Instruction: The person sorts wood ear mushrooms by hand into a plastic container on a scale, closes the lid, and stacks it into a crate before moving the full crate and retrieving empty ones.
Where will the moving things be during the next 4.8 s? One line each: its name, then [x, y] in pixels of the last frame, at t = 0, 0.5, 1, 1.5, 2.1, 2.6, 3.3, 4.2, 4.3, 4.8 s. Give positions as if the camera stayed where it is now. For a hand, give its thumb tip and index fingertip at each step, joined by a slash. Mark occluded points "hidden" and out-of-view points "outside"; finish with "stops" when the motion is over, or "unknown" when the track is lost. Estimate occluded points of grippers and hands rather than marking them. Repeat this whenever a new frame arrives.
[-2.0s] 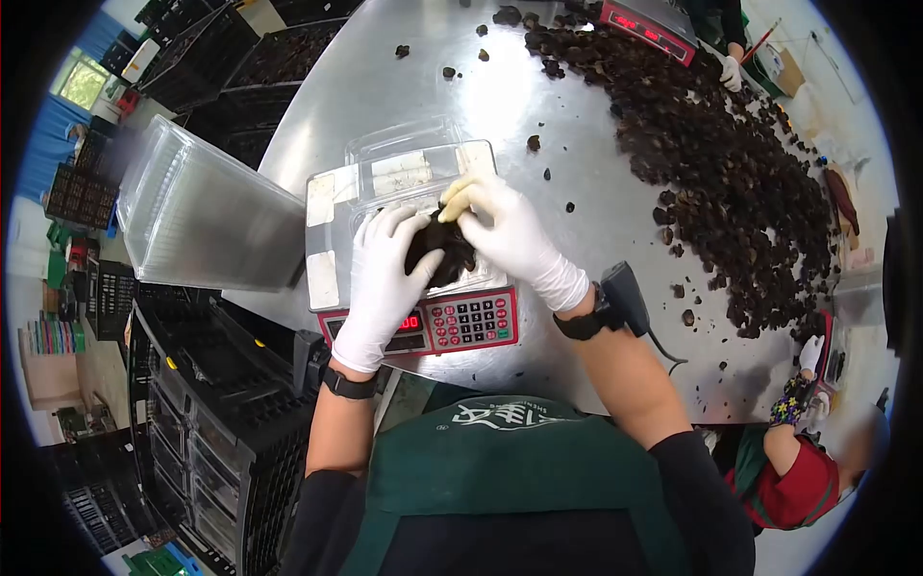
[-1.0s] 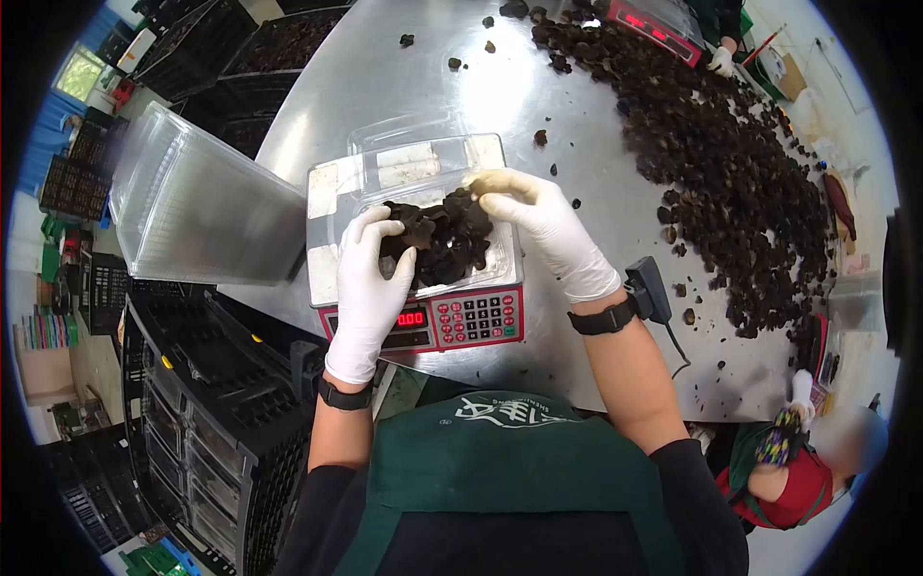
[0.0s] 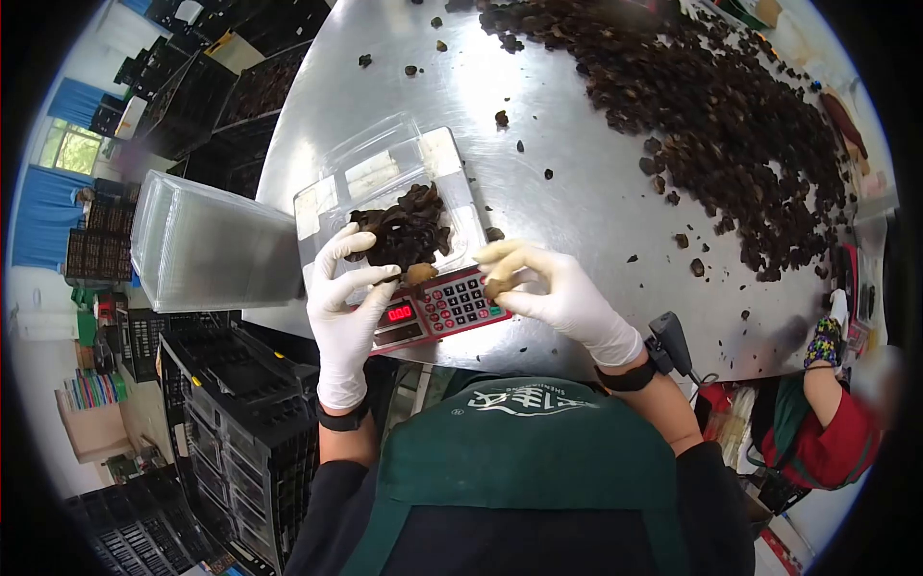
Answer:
small brown wood ear mushroom piece: [498, 287] [421, 227] [449, 251] [652, 333] hidden hidden hidden hidden hidden hidden
handful of wood ear mushrooms: hidden hidden hidden hidden hidden hidden hidden [704, 154] [704, 153] [666, 211]
left hand: [394, 283]/[393, 272] [405, 269]/[402, 266] [428, 277]/[423, 268] [584, 318]/[594, 279] [609, 335]/[622, 310] [601, 320]/[607, 300] [605, 309]/[611, 291] [603, 316]/[610, 298] [601, 316]/[608, 297] [649, 221]/[650, 202]
right hand: [500, 297]/[496, 283] [433, 237]/[427, 227] [449, 262]/[441, 249] [657, 340]/[656, 330] [750, 255]/[770, 233] [719, 204]/[718, 197] [681, 163]/[692, 134] [707, 153]/[698, 150] [707, 151]/[696, 152] [662, 208]/[652, 206]

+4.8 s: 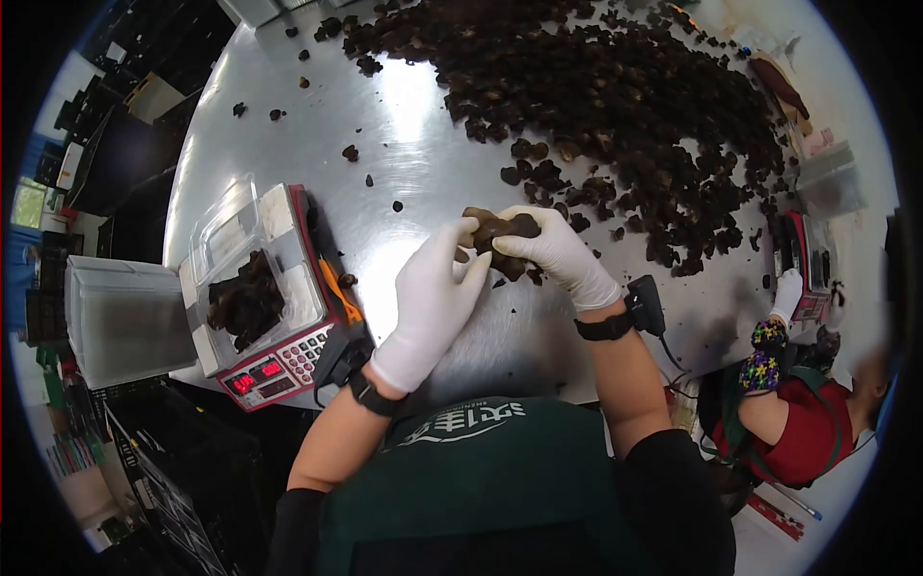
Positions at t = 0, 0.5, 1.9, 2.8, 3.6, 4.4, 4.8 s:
handful of wood ear mushrooms: [502, 238] [562, 263] [286, 249] hidden hidden hidden hidden
dark wood ear mushroom piece: hidden hidden hidden hidden hidden [196, 282] [354, 292]
left hand: [475, 256]/[475, 233] [483, 267]/[482, 254] [244, 372]/[234, 361] [147, 346]/[124, 324] [220, 280]/[213, 267] [181, 289]/[177, 267] [188, 267]/[176, 253]
right hand: [496, 235]/[490, 232] [560, 233]/[541, 239] [287, 260]/[277, 247] [276, 285]/[252, 250] [326, 282]/[316, 264] [195, 280]/[193, 261] [334, 262]/[330, 279]

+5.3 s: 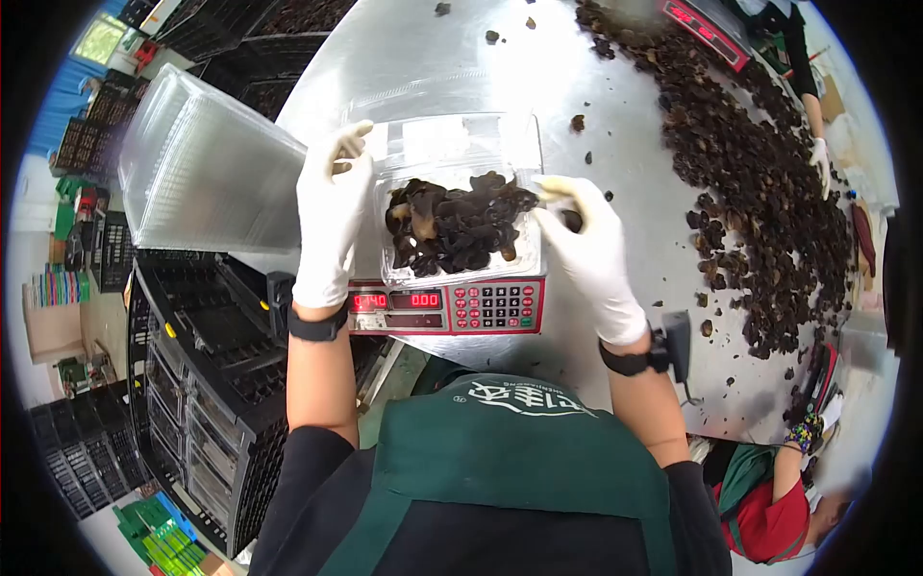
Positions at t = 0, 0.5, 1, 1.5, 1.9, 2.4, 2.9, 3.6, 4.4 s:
clear plastic clamshell container: [450, 209] [449, 213] [448, 221] [462, 218] [478, 224] [468, 324] [198, 495] [145, 320] [153, 325]
dark wood ear mushroom piece: [570, 219] [579, 200] [579, 218] hidden hidden hidden hidden hidden hidden
left hand: [369, 156]/[368, 125] [366, 209]/[365, 173] [358, 257]/[371, 204] [392, 270]/[377, 231] [418, 285]/[395, 237] [404, 389]/[357, 319] [201, 532]/[175, 510] [167, 367]/[154, 342] [340, 557]/[314, 553]
right hand: [540, 215]/[540, 190] [539, 195]/[534, 177] [549, 209]/[538, 193] [539, 248]/[533, 210] [548, 252]/[540, 210] [577, 326]/[553, 268] [480, 366]/[453, 330] [621, 304]/[609, 296] [481, 452]/[481, 441]

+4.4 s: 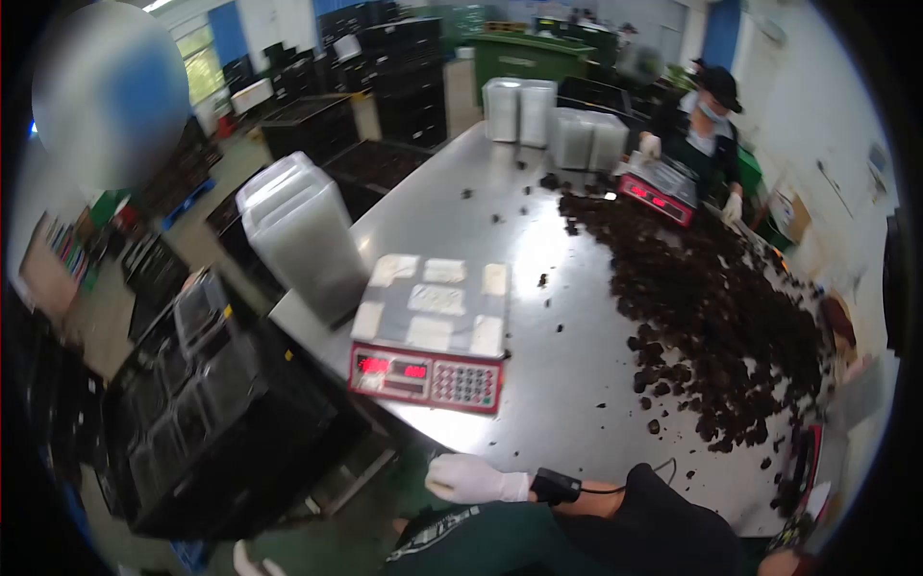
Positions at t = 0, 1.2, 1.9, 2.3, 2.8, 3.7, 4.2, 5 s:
empty black plastic crate: [153, 268] [153, 268] [153, 268] [153, 268] [153, 268] [153, 268] [151, 268] [153, 292]
left hand: [263, 560]/[240, 541] outside [161, 547]/[163, 542] [162, 522]/[166, 520] [132, 478]/[135, 474] [121, 313]/[121, 306] [129, 278]/[129, 276] [120, 288]/[115, 281]
right hand: [435, 486]/[437, 478] [267, 575]/[269, 567] [189, 545]/[191, 542] [151, 482]/[156, 483] [130, 423]/[134, 425] [198, 395]/[197, 400] [181, 322]/[183, 326] [155, 266]/[160, 252]

